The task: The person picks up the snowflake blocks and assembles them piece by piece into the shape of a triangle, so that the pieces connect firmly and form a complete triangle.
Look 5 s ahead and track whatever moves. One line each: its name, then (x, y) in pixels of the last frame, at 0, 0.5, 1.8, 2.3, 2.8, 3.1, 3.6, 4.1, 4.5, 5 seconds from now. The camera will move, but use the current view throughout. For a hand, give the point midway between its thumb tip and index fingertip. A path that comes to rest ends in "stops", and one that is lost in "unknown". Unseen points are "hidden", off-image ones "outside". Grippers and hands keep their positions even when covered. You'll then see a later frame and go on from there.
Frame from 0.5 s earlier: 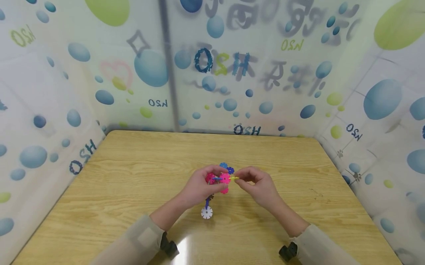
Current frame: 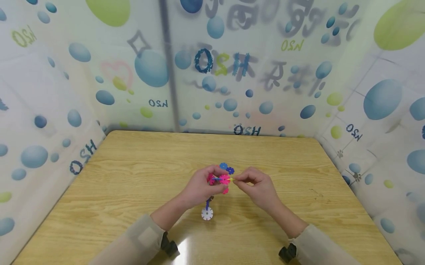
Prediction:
yellow snowflake block: (232, 179) (229, 177) (225, 178) stops
pink snowflake block: (225, 191) (225, 191) (224, 190) (227, 191) (229, 192) (232, 188) (236, 179) stops
left hand: (224, 181) (221, 178) (215, 179) stops
right hand: (231, 181) (229, 178) (221, 191) (221, 191) (224, 192) (227, 189) (234, 177) (232, 175) (231, 175) (229, 179)

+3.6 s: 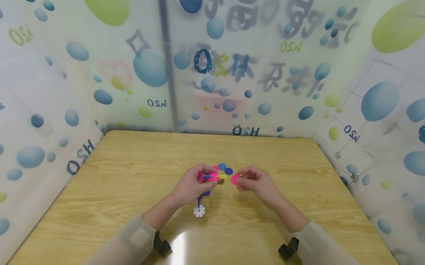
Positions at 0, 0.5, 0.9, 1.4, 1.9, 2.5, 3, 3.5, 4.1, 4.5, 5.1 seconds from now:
pink snowflake block: (235, 180) (233, 179) (233, 179) (232, 179) (232, 178) (232, 179) (232, 178) (234, 174) (233, 172) (229, 171) (230, 172)

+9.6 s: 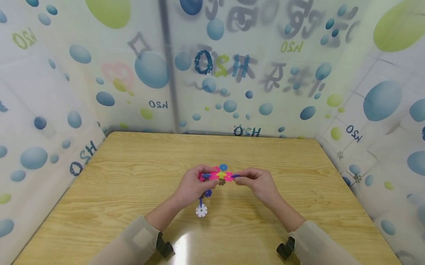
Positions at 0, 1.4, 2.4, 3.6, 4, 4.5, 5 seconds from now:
multicolored snowflake block assembly: (205, 182) (211, 176) (213, 174) (213, 181) (206, 183) (206, 187) (208, 188)
yellow snowflake block: (222, 175) (231, 170) (231, 173) (230, 183) (219, 191) (222, 193) (223, 194)
pink snowflake block: (229, 177) (238, 171) (239, 174) (237, 182) (227, 191) (228, 194) (229, 194)
dark blue snowflake block: (236, 176) (246, 170) (246, 173) (244, 180) (233, 192) (234, 195) (236, 194)
left hand: (215, 177) (213, 168) (211, 176) (210, 171) (204, 172) (204, 176) (204, 178)
right hand: (232, 177) (236, 170) (237, 174) (236, 183) (235, 177) (224, 177) (217, 181)

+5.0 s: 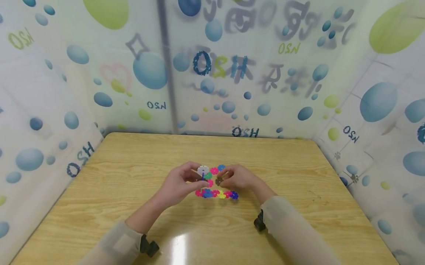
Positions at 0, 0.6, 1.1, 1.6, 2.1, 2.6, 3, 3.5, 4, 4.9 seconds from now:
multicolored snowflake block assembly: (207, 188) (211, 191) (216, 195) (217, 194) (218, 192) (218, 188) (217, 190) (217, 190) (214, 190) (211, 189)
yellow snowflake block: (222, 194) (229, 199) (235, 204) (235, 202) (237, 199) (237, 192) (236, 199) (236, 199) (231, 199) (226, 198)
pink snowflake block: (228, 194) (236, 199) (242, 204) (243, 202) (243, 199) (243, 192) (242, 201) (243, 199) (238, 200) (233, 199)
dark blue snowflake block: (234, 195) (243, 201) (250, 206) (249, 203) (249, 200) (247, 194) (249, 203) (249, 202) (244, 202) (239, 201)
brown snowflake block: (220, 180) (230, 174) (226, 176) (225, 174) (226, 173) (226, 175) (224, 177) (223, 176) (221, 175) (215, 174)
left hand: (203, 178) (208, 175) (215, 179) (217, 178) (217, 174) (213, 177) (211, 178) (211, 179) (210, 176) (203, 174)
right hand: (216, 182) (227, 173) (223, 174) (223, 172) (222, 173) (222, 175) (220, 178) (219, 179) (219, 174) (223, 166)

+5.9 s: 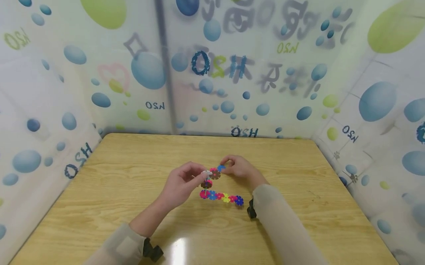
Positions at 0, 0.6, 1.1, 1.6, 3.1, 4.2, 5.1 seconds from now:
brown snowflake block: (215, 174) (215, 175) (218, 176) (220, 178) (219, 178) (203, 177) (203, 179)
light blue snowflake block: (221, 169) (226, 169) (234, 172) (230, 177) (226, 177) (212, 175) (212, 178)
left hand: (203, 174) (204, 174) (207, 176) (209, 177) (212, 178) (204, 180) (203, 181)
right hand: (218, 168) (223, 169) (232, 171) (229, 177) (224, 177) (216, 169) (211, 172)

